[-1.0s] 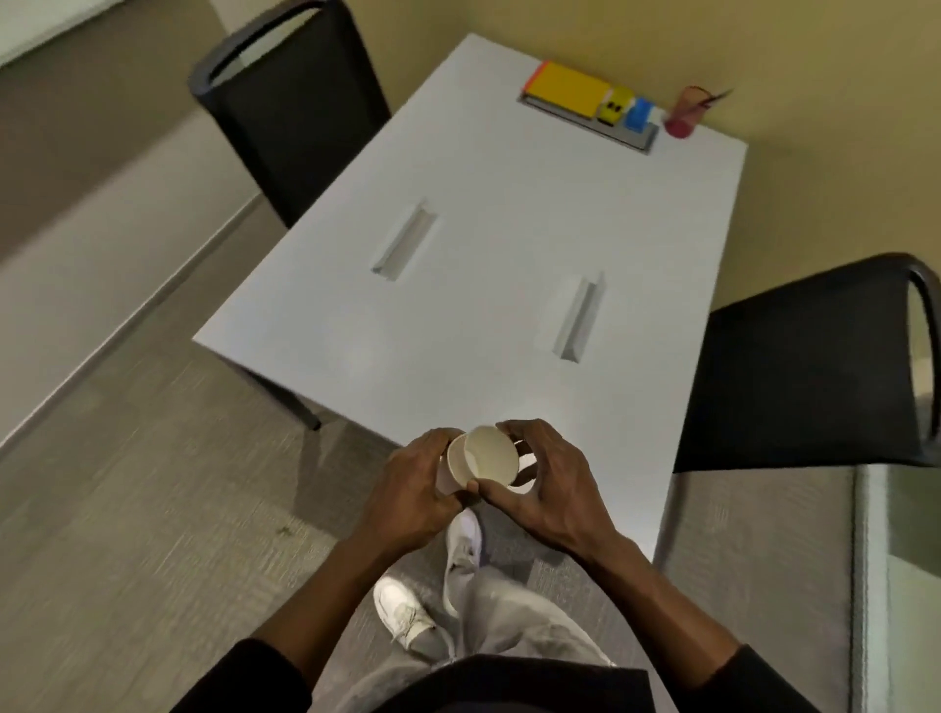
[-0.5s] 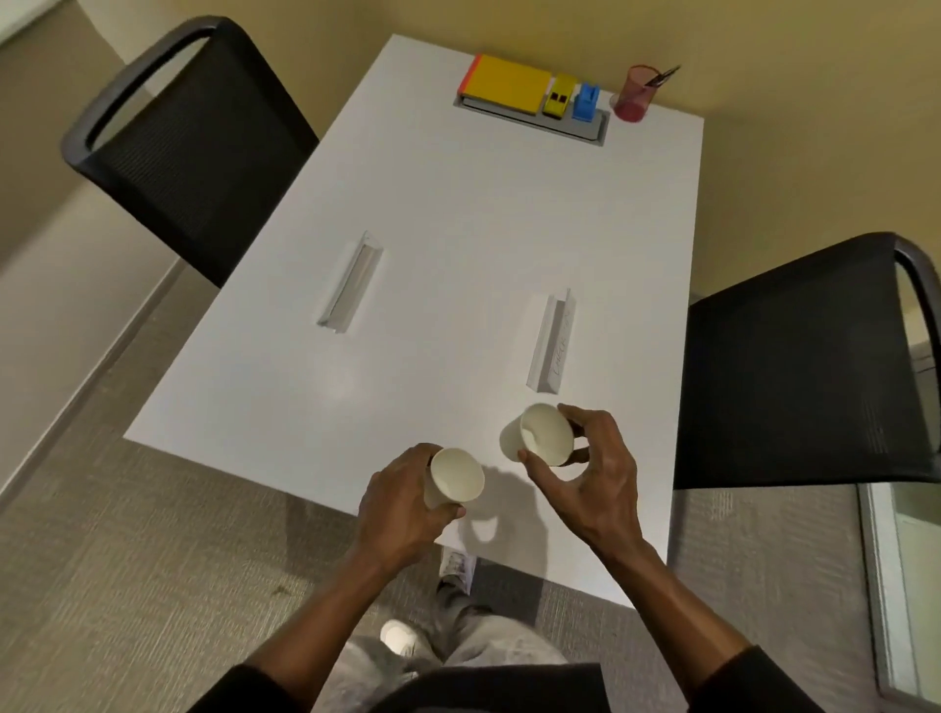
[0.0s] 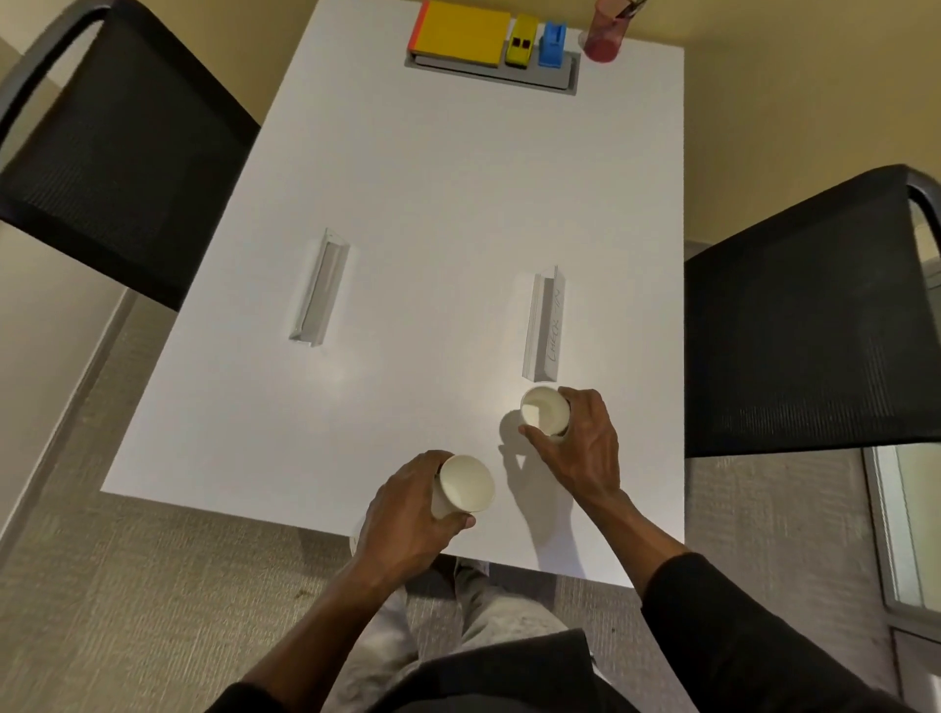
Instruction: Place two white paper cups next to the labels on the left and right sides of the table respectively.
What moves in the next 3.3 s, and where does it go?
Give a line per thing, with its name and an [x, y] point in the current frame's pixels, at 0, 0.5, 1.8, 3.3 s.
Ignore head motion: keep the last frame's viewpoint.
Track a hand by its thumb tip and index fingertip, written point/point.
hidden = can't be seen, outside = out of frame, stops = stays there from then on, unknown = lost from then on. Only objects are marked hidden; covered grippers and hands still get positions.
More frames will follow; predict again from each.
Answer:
white paper cup: [463, 485] [445, 496] [265, 477] [266, 365]
left hand: [477, 516]/[454, 459] [459, 527]/[438, 471] [277, 505]/[262, 460] [220, 480]/[162, 404]
right hand: [522, 434]/[561, 400] [518, 439]/[557, 403] [225, 505]/[264, 436] [243, 389]/[281, 348]

